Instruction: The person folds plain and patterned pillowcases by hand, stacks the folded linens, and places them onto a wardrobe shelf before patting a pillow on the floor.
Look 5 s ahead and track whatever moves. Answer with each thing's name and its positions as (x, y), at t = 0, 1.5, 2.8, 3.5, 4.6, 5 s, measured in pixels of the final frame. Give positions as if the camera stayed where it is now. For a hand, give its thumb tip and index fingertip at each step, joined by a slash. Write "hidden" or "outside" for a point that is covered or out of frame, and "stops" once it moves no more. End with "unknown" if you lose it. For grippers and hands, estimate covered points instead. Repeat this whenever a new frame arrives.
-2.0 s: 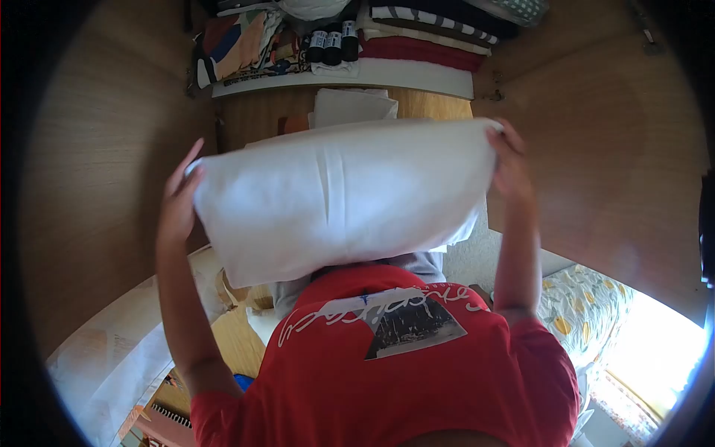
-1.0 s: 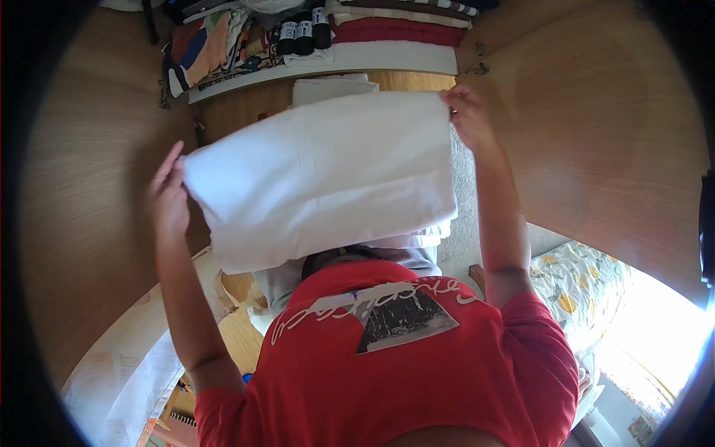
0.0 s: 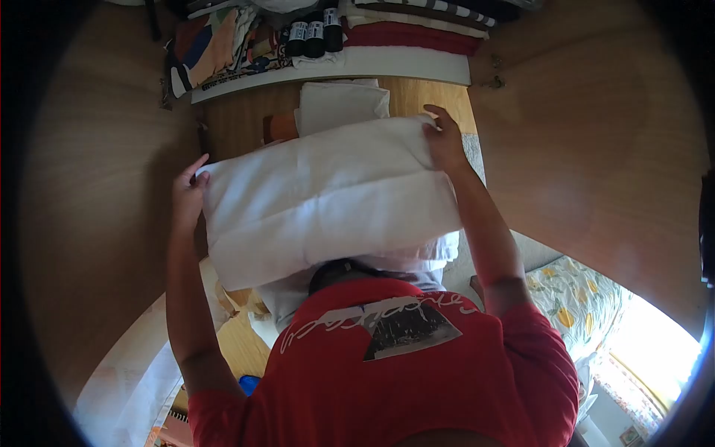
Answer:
plain white pillowcase: (330, 201) (258, 130) (350, 62) (345, 111) (341, 142) (325, 135)
stack of folded white pillowcases: (343, 104) (343, 104) (343, 104) (343, 104) (324, 97) (308, 94)
folded pale pinkish-white linens: (427, 250) (504, 255) hidden hidden hidden hidden
left hand: (207, 171)/(204, 154) (110, 105)/(160, 62) (296, 92)/(299, 99) (304, 125)/(301, 122) (303, 127)/(296, 133) (272, 122)/(263, 120)
right hand: (422, 124)/(429, 107) (556, 258)/(557, 252) (399, 81)/(400, 91) (390, 112)/(389, 121) (360, 117)/(363, 125) (344, 117)/(358, 109)

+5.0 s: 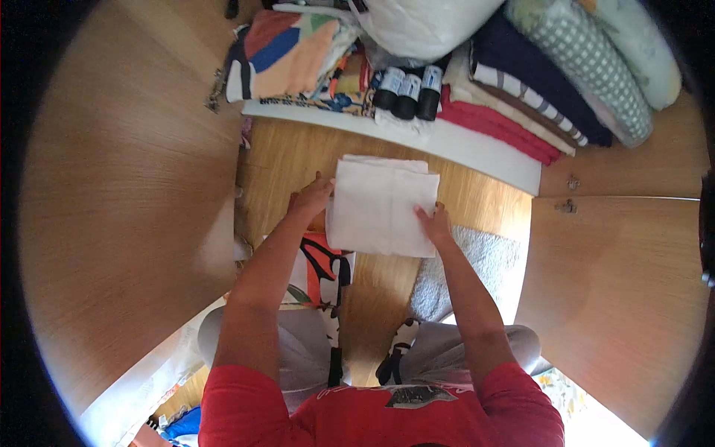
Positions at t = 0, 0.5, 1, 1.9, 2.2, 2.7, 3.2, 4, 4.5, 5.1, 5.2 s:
stack of folded white pillowcases: (384, 162) (370, 160) (370, 160) (370, 160) (370, 160) (370, 160) (370, 160) (370, 160) hidden hidden hidden
peach, blue and green pillowcase: (285, 56) (262, 46) (305, 265) stops
white pillowcase with teal leaves and orange patch: hidden hidden (251, 37) (269, 183) (274, 249) (270, 255) stops
yellow, cream and light blue pillowcase: hidden hidden hidden hidden (304, 87) (302, 75) (299, 64) (247, 94) (261, 165) (248, 199) (247, 210)
green and peach striped leaf pillowcase: hidden hidden hidden hidden hidden hidden (251, 16) (283, 6) (271, 128) (260, 191) (262, 195)
orange, black and green leaf-print pillowcase: hidden hidden hidden (286, 36) (279, 38) (279, 48) hidden hidden (258, 79) (260, 161) (264, 158)
left hand: (330, 175)/(318, 167) (327, 208)/(343, 219) (225, 114)/(242, 102) (243, 204)/(235, 176) (276, 209)/(275, 191) (263, 89)/(253, 82) (256, 68)/(239, 73) (226, 76)/(203, 50) (234, 126)/(243, 125) (246, 143)/(250, 140) (237, 138)/(246, 136)
right hand: (413, 200)/(426, 193) (258, 84)/(253, 61) (288, 113)/(271, 84) (262, 90)/(270, 79) (284, 57)/(283, 47) (286, 73)/(275, 56) (285, 7)/outside outside (282, 135)/(275, 110) (299, 226)/(259, 158) (301, 232)/(255, 160)

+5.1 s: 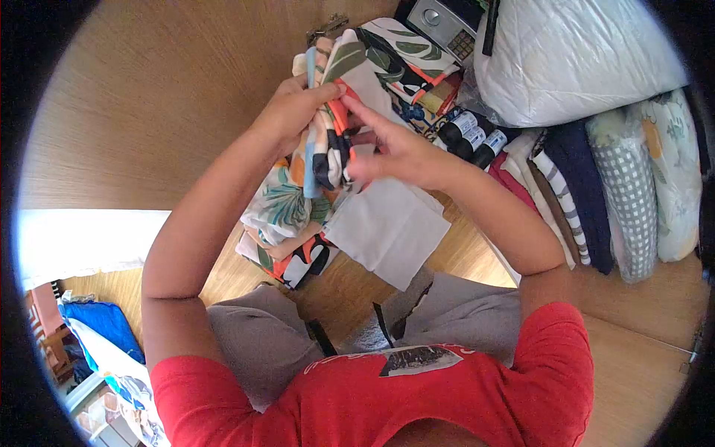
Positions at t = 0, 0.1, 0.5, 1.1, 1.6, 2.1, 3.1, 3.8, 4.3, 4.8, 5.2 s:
yellow, cream and light blue pillowcase: (307, 129) (301, 137) (310, 153) (328, 96) (278, 95) (357, 131) hidden (299, 223) (298, 220) (297, 216) hidden
green and peach striped leaf pillowcase: (325, 129) (321, 135) (318, 119) (354, 113) (373, 92) (411, 145) (297, 106) (300, 182) (296, 159) stops
orange, black and green leaf-print pillowcase: (355, 101) (354, 103) (361, 64) (375, 126) (386, 163) (420, 185) (339, 130) (370, 162) (394, 202) (379, 208) (379, 208)
orange, black and green leaf-print pillowcase: (408, 54) (408, 54) (408, 54) (408, 54) (408, 54) (408, 54) (408, 54) (408, 54) (390, 48) (332, 103) (300, 199)
left hand: (343, 82)/(342, 83) (341, 71)/(343, 77) (319, 51)/(337, 57) (344, 85)/(334, 69) (265, 47)/(290, 57) (365, 195)/(394, 153) (306, 113)/(331, 123) (278, 160)/(278, 149) (362, 179)/(372, 169) (310, 104)/(332, 109) (265, 183)/(274, 179)
right hand: (349, 178)/(345, 101) (343, 187)/(346, 98) (339, 131)/(348, 68) (371, 75)/(351, 73) (408, 83)/(396, 82) (393, 119)/(378, 123) (330, 163)/(324, 129) (369, 155)/(350, 143) (391, 60)/(400, 55) (352, 105)/(360, 93) (391, 66)/(393, 48)

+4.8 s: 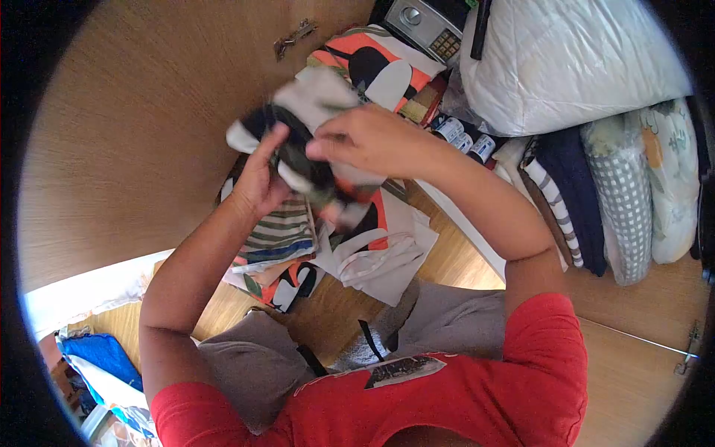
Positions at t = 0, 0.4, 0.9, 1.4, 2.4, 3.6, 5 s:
orange, black and green leaf-print pillowcase: (304, 134) (281, 229) (252, 271) (252, 271) (275, 228) (340, 345) (367, 103)
orange, black and green leaf-print pillowcase: (378, 69) (372, 57) (283, 231) (283, 233) (135, 274) (180, 95) hidden
left hand: (280, 130)/(306, 130) (243, 212)/(252, 206) (236, 227)/(222, 202) (231, 211)/(215, 182) (72, 283)/(61, 243) (120, 104)/outside (254, 110)/(243, 102)
right hand: (328, 130)/(336, 113) (369, 75)/(371, 54) (314, 209)/(331, 187) (321, 204)/(332, 202) (324, 250)/(336, 249) (579, 371)/(518, 382) (530, 25)/outside

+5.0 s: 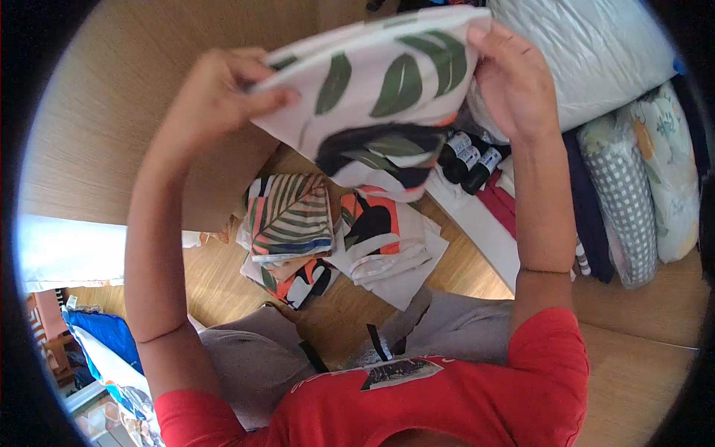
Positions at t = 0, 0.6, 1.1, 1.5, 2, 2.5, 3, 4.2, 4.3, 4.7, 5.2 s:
folded pale pinkish-white linens: hidden hidden (395, 381) (395, 381) (395, 381) (386, 402) (440, 292) stops
orange, black and green leaf-print pillowcase: (374, 106) (334, 113) (303, 269) (293, 418) outside outside outside (338, 345) (350, 327) (429, 371) (455, 420)
left hand: (289, 102)/(281, 97) (225, 63)/(233, 50) unknown
right hand: (479, 31)/(449, 16) (428, 47)/(418, 50) unknown

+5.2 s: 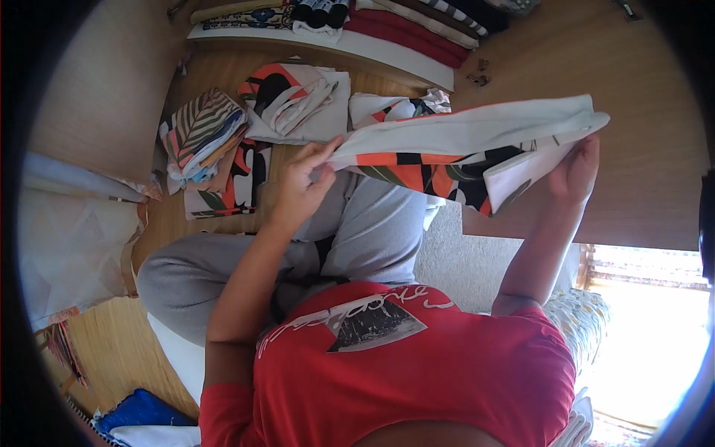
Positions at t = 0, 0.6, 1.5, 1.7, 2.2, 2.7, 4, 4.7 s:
orange, black and green leaf-print pillowcase: (285, 96) (285, 96) (283, 59) (275, 69) (259, 94) (281, 83) (338, 184) (430, 192)
orange, black and green leaf-print pillowcase: (464, 154) (361, 214) stops
left hand: (330, 167)/(332, 127) (270, 176)/(274, 151) (255, 25)/(254, 1) unknown
right hand: (589, 128)/(574, 107) (440, 112)/(437, 103) (249, 10)/outside unknown

